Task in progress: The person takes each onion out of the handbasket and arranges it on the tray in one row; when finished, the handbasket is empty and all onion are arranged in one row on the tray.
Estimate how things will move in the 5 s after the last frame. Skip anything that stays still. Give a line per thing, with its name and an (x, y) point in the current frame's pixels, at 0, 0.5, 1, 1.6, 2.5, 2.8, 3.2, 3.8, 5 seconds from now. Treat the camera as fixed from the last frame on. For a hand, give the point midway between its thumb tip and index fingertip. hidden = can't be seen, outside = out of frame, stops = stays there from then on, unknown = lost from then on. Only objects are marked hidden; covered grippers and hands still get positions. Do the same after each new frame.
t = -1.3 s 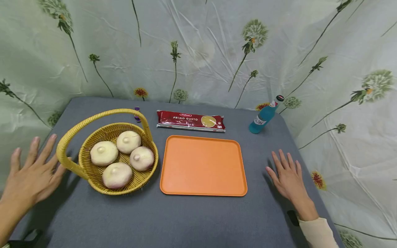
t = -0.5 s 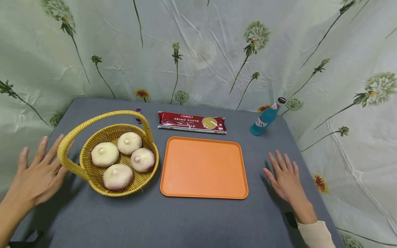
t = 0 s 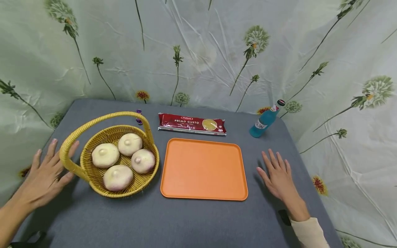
left hand: (74, 157) (86, 165) (95, 161) (98, 163) (100, 166) stops
right hand: (259, 161) (255, 160) (250, 159) (234, 158) (216, 153) (211, 152) (204, 153) (190, 155) (164, 157)

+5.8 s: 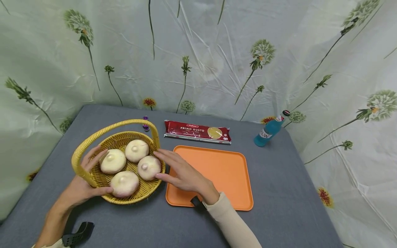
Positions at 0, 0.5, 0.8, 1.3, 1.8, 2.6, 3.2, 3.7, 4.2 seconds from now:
white and purple onion: (150, 168) (150, 168) (150, 168) (150, 169) (148, 170) (148, 170) (151, 165) (167, 157) (177, 152)
right hand: (153, 166) (146, 166) (143, 168) (141, 170) (140, 171) (141, 171) (145, 167) (162, 159) (172, 154)

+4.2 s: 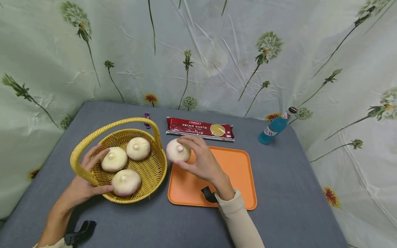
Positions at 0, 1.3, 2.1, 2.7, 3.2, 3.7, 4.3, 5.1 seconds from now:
white and purple onion: (179, 151) (187, 150) stops
right hand: (174, 153) (183, 150) stops

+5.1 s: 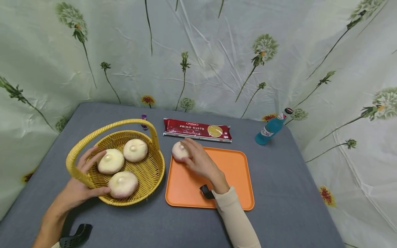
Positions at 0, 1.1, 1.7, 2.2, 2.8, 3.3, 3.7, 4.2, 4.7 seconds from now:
right hand: (179, 151) (164, 156) (151, 162) (140, 169) (127, 175) (120, 180) (120, 182) (118, 184) (117, 185)

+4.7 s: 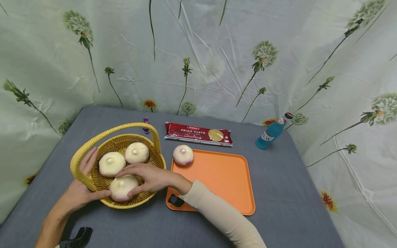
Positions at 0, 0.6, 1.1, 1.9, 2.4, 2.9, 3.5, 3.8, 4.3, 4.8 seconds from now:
large white and purple onion: (124, 188) (124, 188) (124, 188) (124, 186) (125, 182) (133, 176) (145, 171) (151, 168) (161, 164) (175, 159)
right hand: (119, 188) (117, 190) (116, 191) (116, 189) (118, 183) (128, 178) (141, 173) (148, 170) (158, 167) (172, 162)

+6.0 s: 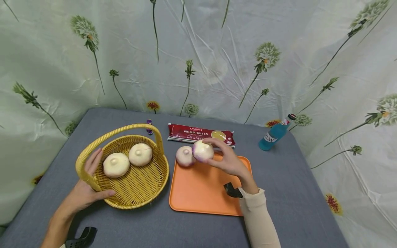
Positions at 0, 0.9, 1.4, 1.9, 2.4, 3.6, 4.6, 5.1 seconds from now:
large white and purple onion: (203, 152) (209, 154) (209, 156) (208, 156) (207, 157) (208, 158) (206, 159) hidden
right hand: (202, 153) (207, 154) (206, 156) (205, 157) (204, 158) (205, 156) (189, 159) (175, 163)

